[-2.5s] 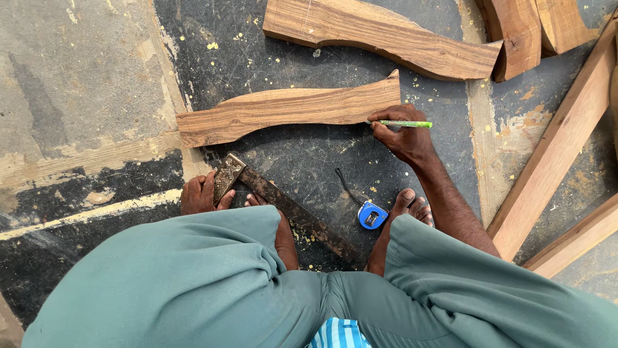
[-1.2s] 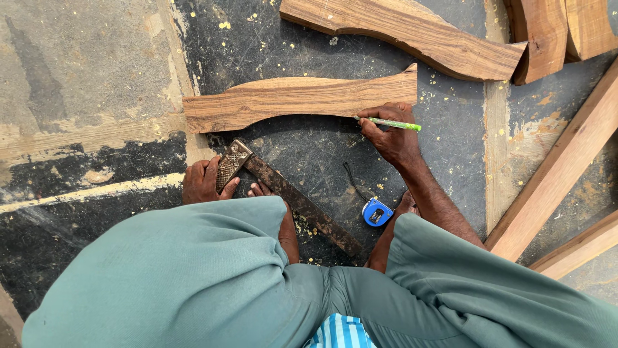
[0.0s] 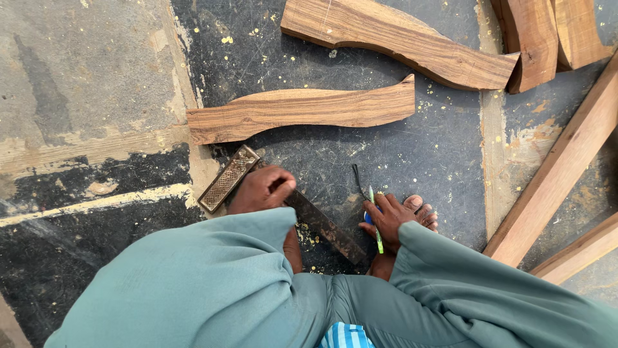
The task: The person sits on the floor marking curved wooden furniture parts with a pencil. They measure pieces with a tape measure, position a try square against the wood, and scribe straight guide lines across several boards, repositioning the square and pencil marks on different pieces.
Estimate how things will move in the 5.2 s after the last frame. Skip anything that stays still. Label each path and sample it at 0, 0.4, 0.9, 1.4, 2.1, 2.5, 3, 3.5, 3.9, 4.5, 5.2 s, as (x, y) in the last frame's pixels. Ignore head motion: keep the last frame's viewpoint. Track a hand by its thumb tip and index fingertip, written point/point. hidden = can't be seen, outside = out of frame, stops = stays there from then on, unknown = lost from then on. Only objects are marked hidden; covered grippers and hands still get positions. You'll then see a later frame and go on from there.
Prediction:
green pencil: (376, 220) (374, 194) (378, 192) (363, 204) (411, 141) (407, 140) (407, 139) (404, 141) (408, 140) (437, 108) (405, 112)
blue tape measure: (370, 217) (348, 191) (368, 184) (324, 196) (284, 137) (286, 142) (287, 142) (283, 152) (282, 155) (283, 134) (287, 138)
left hand: (292, 185)/(292, 186) (333, 179)/(342, 177) (288, 179)/(286, 181) (341, 171)/(348, 170) (305, 134)/(293, 137) (306, 138)/(292, 142) (306, 137)/(293, 141) (304, 136)/(292, 139) (306, 139)/(294, 141) (304, 108)/(287, 114) (306, 111)/(291, 117)
right hand: (359, 228)/(365, 202) (341, 208)/(360, 180) (363, 193)/(364, 179) (341, 180)/(338, 179) (399, 117)/(402, 112) (398, 114)/(403, 109) (400, 117)/(407, 112) (399, 117)/(405, 112) (400, 118)/(406, 113) (403, 95)/(398, 91) (380, 108)/(378, 103)

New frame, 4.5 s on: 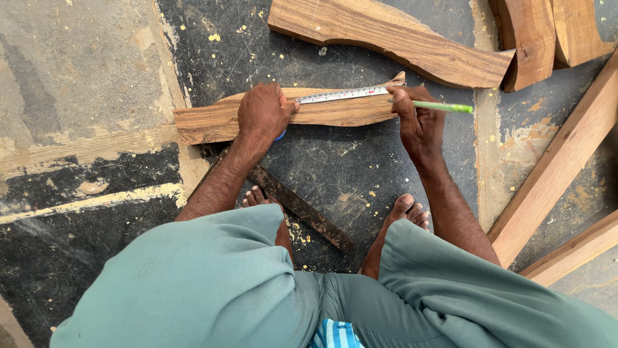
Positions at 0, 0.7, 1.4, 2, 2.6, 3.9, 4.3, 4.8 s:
green pencil: (433, 105) (401, 108) (402, 107) (418, 108) (407, 103) (392, 118) (384, 115) (385, 115)
blue tape measure: (276, 131) (279, 132) (279, 132) (283, 102) (292, 101) stops
left hand: (299, 105)/(281, 110) (300, 107)/(285, 113) (301, 108)/(286, 113) (302, 106)/(300, 104) (311, 106)/(307, 104) (316, 109)/(313, 105) stops
right hand: (397, 92)/(393, 88) (375, 104)/(373, 100) (375, 104)/(375, 100) (389, 91)/(388, 84) (398, 89)/(392, 83) (370, 110)/(366, 104) (357, 110)/(356, 104) (357, 110)/(356, 106)

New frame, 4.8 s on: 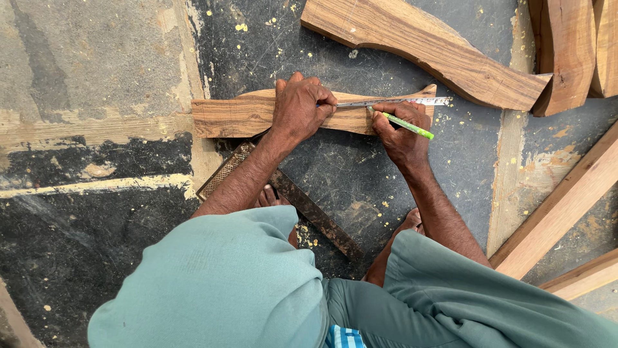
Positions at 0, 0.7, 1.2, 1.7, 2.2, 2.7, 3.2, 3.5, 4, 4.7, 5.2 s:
green pencil: (403, 123) (344, 213) (327, 229) (353, 178) (384, 169) (352, 181) (355, 176) stops
blue tape measure: (320, 104) (199, 204) (198, 210) stops
metal try square: (277, 179) (277, 179) (272, 172) (351, 93) (302, 26) (322, 88) (333, 75) (331, 75) stops
left hand: (335, 109)/(332, 107) (184, 177)/(191, 174) (246, 197)/(220, 167) (301, 96)/(309, 53) (294, 134)/(279, 115) (336, 139)/(330, 120) (343, 153)/(336, 109) stops
right hand: (375, 115)/(374, 110) (323, 220)/(330, 194) (318, 236)/(319, 205) (335, 182)/(362, 152) (351, 178)/(364, 140) (341, 165)/(343, 150) (343, 158)/(346, 144) (344, 158)/(344, 143) (345, 156)/(346, 141) stops

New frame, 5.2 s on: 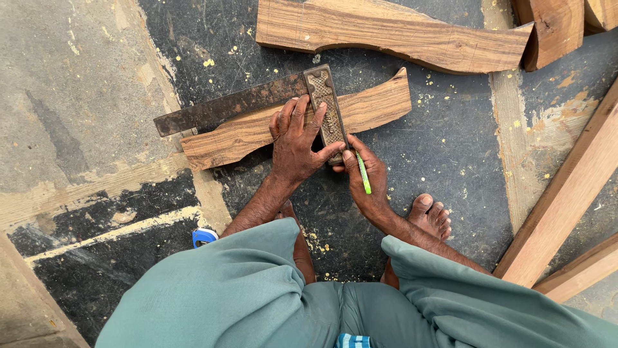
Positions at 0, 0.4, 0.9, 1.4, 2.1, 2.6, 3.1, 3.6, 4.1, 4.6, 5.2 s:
green pencil: (362, 168) (363, 168) (373, 170) (385, 161) (368, 143) (365, 138) (367, 147) (380, 148) stops
metal try square: (294, 86) (294, 86) (295, 85) (295, 86) (297, 86) (297, 86) (294, 89) (308, 85) stops
left hand: (343, 149)/(323, 108) (343, 148)/(324, 107) (343, 148)/(325, 107) (344, 148)/(325, 107) (345, 148)/(327, 108) (344, 149)/(327, 108) (345, 148)/(326, 108) (356, 147)/(338, 106) stops
right hand: (347, 154)/(347, 136) (347, 152)/(345, 135) (358, 157)/(361, 143) (372, 148)/(370, 138) (356, 143)/(354, 133) (353, 135)/(350, 122) (345, 160)/(346, 145) (357, 159)/(361, 137) stops

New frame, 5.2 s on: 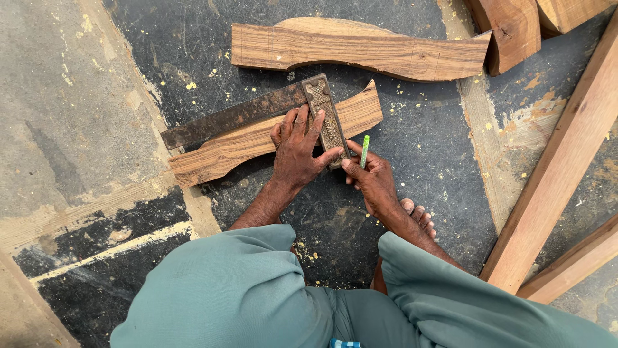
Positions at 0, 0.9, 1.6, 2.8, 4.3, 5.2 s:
green pencil: (364, 153) (365, 150) (373, 140) (355, 208) (429, 153) (429, 136)
metal try square: (292, 96) (293, 96) (293, 96) (281, 201) (267, 215) (267, 215)
curved wooden furniture leg: (269, 136) (269, 136) (269, 136) (269, 136) (289, 153) (297, 147)
left hand: (340, 155)/(323, 115) (342, 153)/(325, 115) (344, 153)/(325, 115) (285, 202)/(273, 183) (211, 141)/(211, 131) (221, 135)/(215, 121)
right hand: (344, 164)/(347, 144) (347, 163)/(348, 144) (362, 148)/(359, 135) (347, 224)/(351, 226) (424, 173)/(427, 132) (416, 152)/(431, 123)

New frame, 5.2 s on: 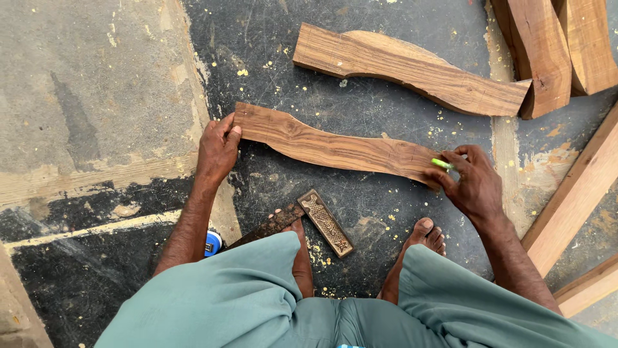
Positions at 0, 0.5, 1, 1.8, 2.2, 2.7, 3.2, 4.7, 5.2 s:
green pencil: (442, 164) (432, 179) (395, 171) (378, 127) (401, 89) (335, 119) (325, 118) (462, 132) (472, 122)
curved wooden furniture leg: (336, 151) (339, 157) (298, 114) (245, 57) (259, 65) (261, 69) (246, 38) (356, 158) (356, 158)
curved wooden furniture leg: (410, 70) (410, 70) (410, 70) (410, 70) (410, 70) (410, 70) (410, 70) (374, 98) (363, 112)
left hand: (240, 127)/(235, 112) (254, 143)/(257, 145) (248, 104)/(247, 83) (224, 22)/outside (223, 21)/outside (213, 25)/outside outside (252, 109)/(260, 68) (232, 116)/(214, 116)
right hand: (428, 177)/(445, 153) (424, 200)/(437, 166) (377, 183)/(402, 151) (363, 127)/(359, 120) (380, 93)/(370, 86) (324, 131)/(325, 99) (309, 132)/(320, 96) (457, 152)/(463, 116) (459, 126)/(462, 123)

